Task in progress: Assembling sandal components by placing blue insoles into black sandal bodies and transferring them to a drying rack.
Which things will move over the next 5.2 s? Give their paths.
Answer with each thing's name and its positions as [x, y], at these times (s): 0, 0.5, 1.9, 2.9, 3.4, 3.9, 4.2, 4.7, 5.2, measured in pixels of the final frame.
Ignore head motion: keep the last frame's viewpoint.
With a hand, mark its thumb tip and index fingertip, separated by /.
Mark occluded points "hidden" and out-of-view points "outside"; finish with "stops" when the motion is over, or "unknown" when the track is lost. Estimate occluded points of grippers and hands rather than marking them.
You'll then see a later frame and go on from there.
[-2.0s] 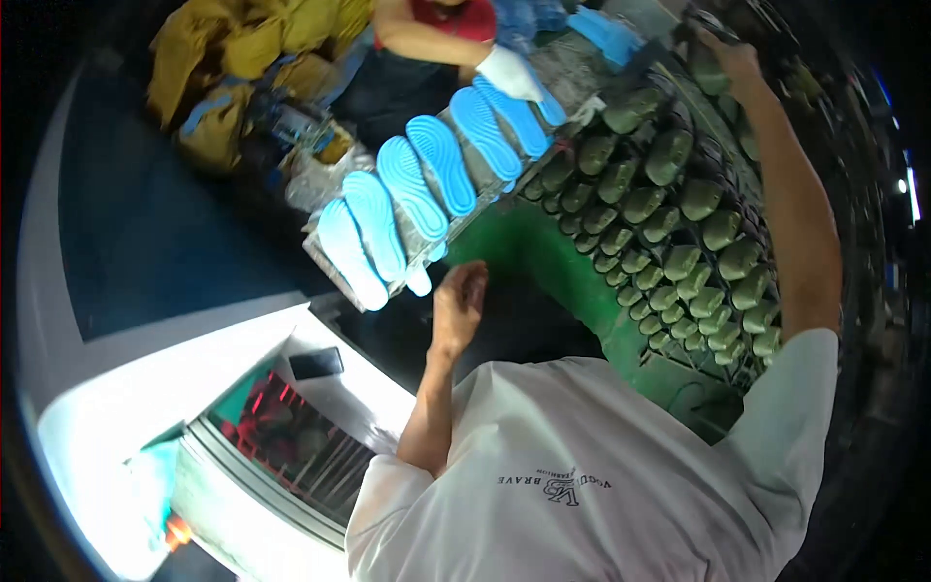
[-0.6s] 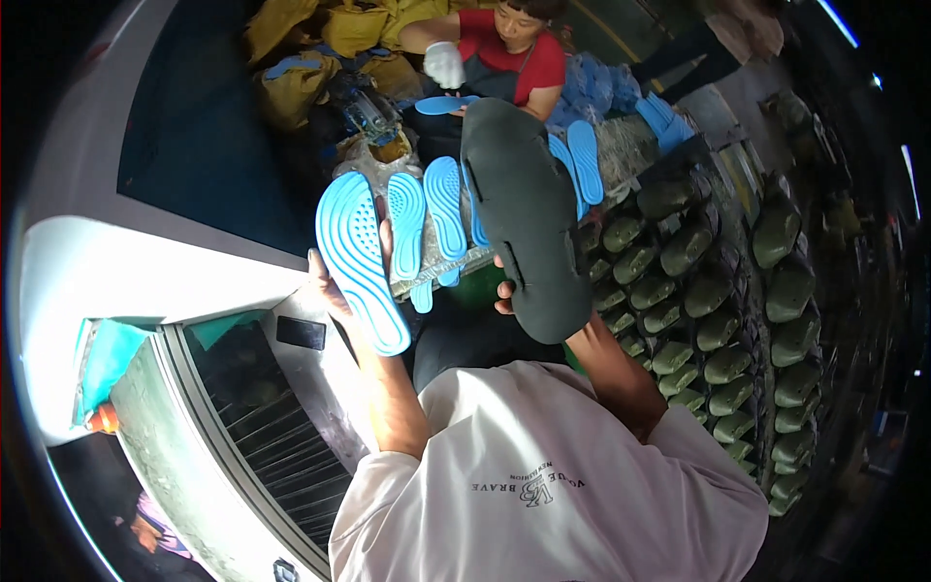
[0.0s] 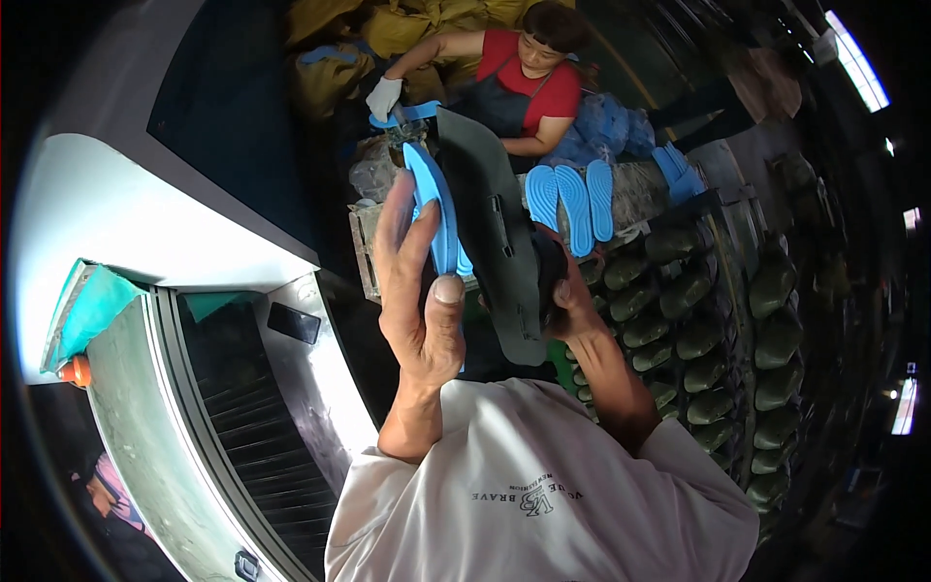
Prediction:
blue insole: [435, 211] [448, 214] [474, 287] hidden hidden hidden hidden hidden hidden
blue insole: [425, 233] [425, 233] [425, 233] [425, 233] [425, 233] [415, 232] [429, 229] [474, 205] [464, 215]
black sandal on green last: [502, 236] [503, 248] [509, 277] hidden hidden hidden hidden hidden hidden
black sandal on green last: hidden hidden hidden hidden hidden [775, 257] [767, 255] [641, 217] [513, 228]
left hand: [452, 289]/[432, 204] [476, 250]/[452, 189] [471, 299]/[429, 220] [323, 528]/[321, 528] [297, 383]/[295, 374] [399, 217]/[397, 220] [407, 210]/[409, 215] [418, 174]/[463, 135] [475, 246]/[453, 189]
right hand: [566, 291]/[514, 227] [551, 275]/[513, 213] [530, 270]/[492, 265] [458, 338]/[451, 332] [736, 234]/[749, 214] [767, 252]/[796, 249] [770, 242]/[788, 245] [683, 260]/[625, 228] [567, 281]/[540, 227]

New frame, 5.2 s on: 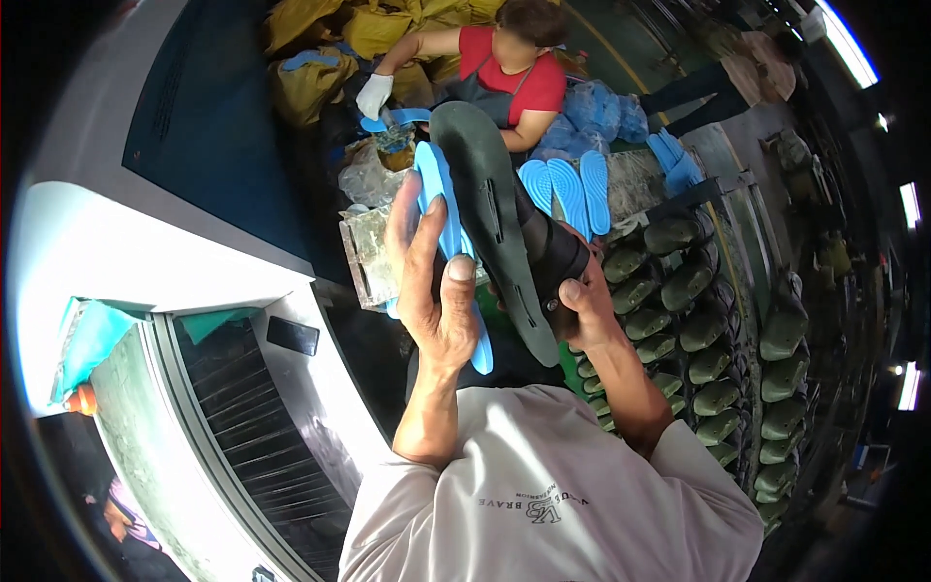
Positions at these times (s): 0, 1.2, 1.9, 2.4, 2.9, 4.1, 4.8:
blue insole: [449, 233] [488, 198] hidden hidden hidden hidden hidden
blue insole: [457, 221] [457, 221] [457, 221] [457, 221] [457, 221] [457, 231] [540, 224]
black sandal on green last: [506, 233] [525, 221] [360, 313] [362, 527] hidden hidden hidden
black sandal on green last: hidden hidden hidden hidden hidden [783, 276] [562, 248]
left hand: [465, 262]/[438, 201] [526, 280]/[521, 234] [418, 343]/[345, 319] [348, 535]/[341, 543] [295, 456]/[289, 451] [423, 202]/[448, 178] [538, 297]/[519, 202]
right hand: [564, 288]/[535, 229] [543, 226]/[503, 216] [421, 368]/[402, 328] [441, 377]/[432, 376] [618, 252]/[615, 234] [805, 297]/[778, 281] [624, 296]/[572, 237]

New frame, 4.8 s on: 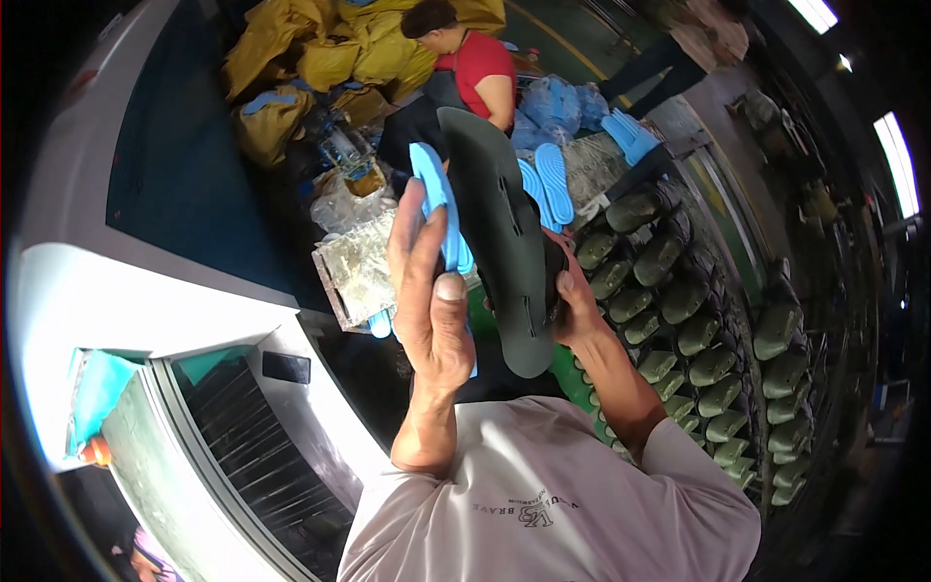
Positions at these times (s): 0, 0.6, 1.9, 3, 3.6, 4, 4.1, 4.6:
blue insole: [444, 218] [456, 196] [446, 233] hidden hidden hidden hidden hidden
blue insole: [455, 221] [455, 221] [455, 221] [455, 221] [455, 221] [463, 221] [455, 220] [480, 202]
black sandal on green last: [503, 240] [502, 232] [476, 233] hidden hidden hidden hidden hidden
black sandal on green last: hidden hidden hidden hidden hidden [785, 321] [775, 303] [735, 251]
left hand: [456, 287]/[433, 203] [476, 212]/[452, 159] [468, 264]/[456, 216] [352, 555]/[340, 564] [398, 274]/[396, 263] [450, 204]/[454, 214] [447, 200]/[449, 209] [452, 178]/[489, 147]
right hand: [569, 275]/[516, 229] [534, 238]/[510, 208] [503, 235]/[463, 227] [427, 391]/[420, 388] [773, 262]/[795, 243] [783, 314]/[801, 309] [771, 298]/[792, 289] [767, 289]/[726, 258]

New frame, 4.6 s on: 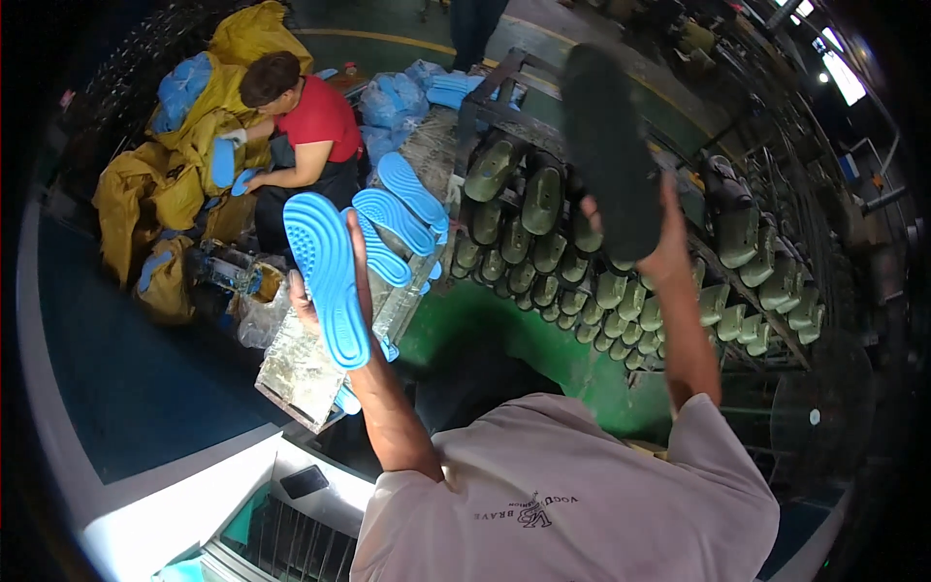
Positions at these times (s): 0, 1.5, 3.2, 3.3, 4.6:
blue insole: [329, 278] [341, 256] hidden hidden hidden
blue insole: [378, 253] [378, 253] [378, 253] [378, 253] [357, 249]
black sandal on green last: [611, 154] [383, 260] hidden hidden hidden
left hand: [292, 276]/[310, 221] [386, 333]/[377, 283] [386, 555]/[380, 552] [362, 505]/[357, 500] [304, 255]/[335, 192]
right hand: [668, 173]/[605, 167] [414, 237]/[382, 255] [414, 321]/[403, 314] [462, 262]/[451, 248] [676, 172]/[611, 160]

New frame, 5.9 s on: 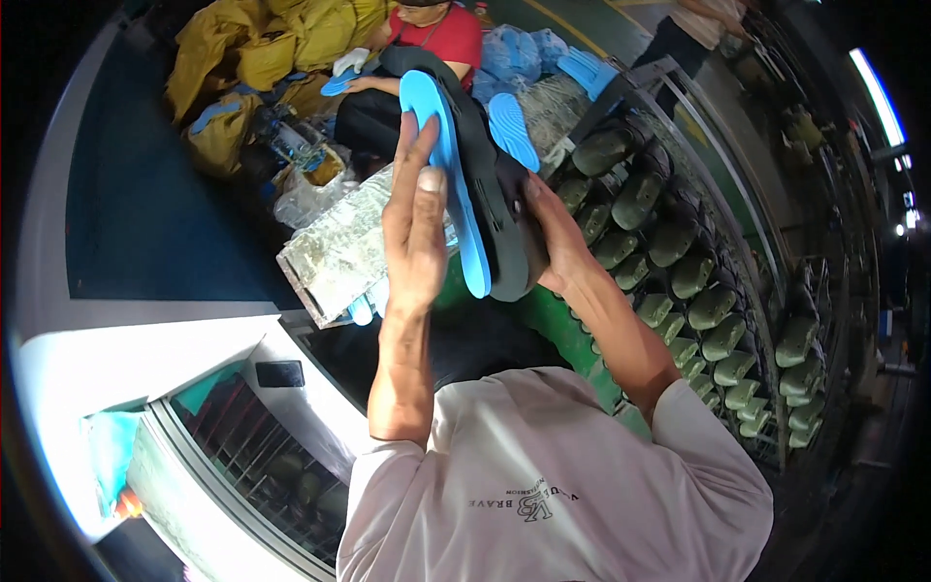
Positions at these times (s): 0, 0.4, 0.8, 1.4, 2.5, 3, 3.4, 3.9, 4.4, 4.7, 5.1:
blue insole: [448, 178] [472, 153] [421, 215] [376, 250] [329, 352] hidden hidden hidden hidden hidden hidden
blue insole: [487, 156] [487, 156] [487, 156] [487, 156] [487, 156] [487, 156] [487, 156] [487, 156] [478, 147] [471, 175] [398, 191]
black sandal on green last: [490, 182] [511, 168] [455, 203] [410, 238] [352, 324] [394, 497] hidden hidden hidden hidden hidden
black sandal on green last: hidden hidden hidden hidden hidden hidden hidden hidden [795, 300] [802, 243] [543, 168]
left hand: [429, 172]/[432, 127] [501, 240]/[511, 203] [447, 241]/[405, 184] [426, 316]/[418, 292] [359, 360]/[305, 340] [381, 502]/[381, 513] [336, 515]/[327, 519] [465, 159]/[466, 157] [466, 138]/[466, 139] [446, 146]/[471, 123] [363, 168]/[358, 122]
right hand: [524, 179]/[494, 166] [530, 166]/[492, 163] [483, 198]/[445, 206] [432, 221]/[405, 235] [386, 301]/[366, 282] [414, 410]/[403, 409] [451, 304]/[440, 295] [818, 329]/[829, 314] [796, 304]/[817, 300] [821, 287]/[791, 261] [617, 200]/[546, 191]

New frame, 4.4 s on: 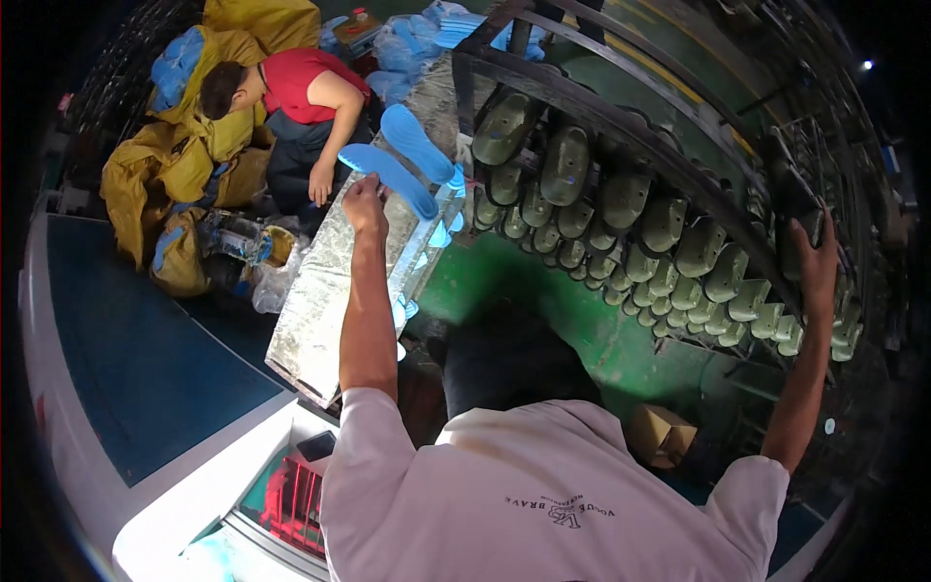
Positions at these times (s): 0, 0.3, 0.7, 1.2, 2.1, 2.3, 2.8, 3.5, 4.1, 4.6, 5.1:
blue insole: [390, 178] [361, 247] [272, 345] [229, 435] [280, 320] [289, 325] [323, 401] hidden hidden hidden hidden
black sandal on green last: [797, 211] [786, 149] [413, 219] [289, 348] [313, 306] [319, 309] [325, 379] [451, 518] hidden hidden hidden
black sandal on green last: hidden hidden hidden hidden hidden hidden hidden hidden hidden [827, 292] [823, 274]
left hand: [375, 174]/[376, 175] [324, 233]/[343, 189] [236, 344]/[226, 281] [253, 444]/[217, 411] [337, 372]/[317, 337] [358, 379]/[335, 350] [320, 418]/[261, 408] [441, 538]/[448, 544] [375, 426]/[370, 417] [386, 154]/[391, 149] [402, 115]/[406, 124]
right hand: [800, 218]/[824, 202] [824, 202]/[778, 175] [501, 225]/[435, 233] [333, 375]/[315, 309] [336, 277]/[317, 293] [345, 285]/[322, 307] [350, 361]/[344, 332] [409, 438]/[406, 435] [461, 308]/[450, 295] [842, 296]/[854, 279] [825, 271]/[847, 272]

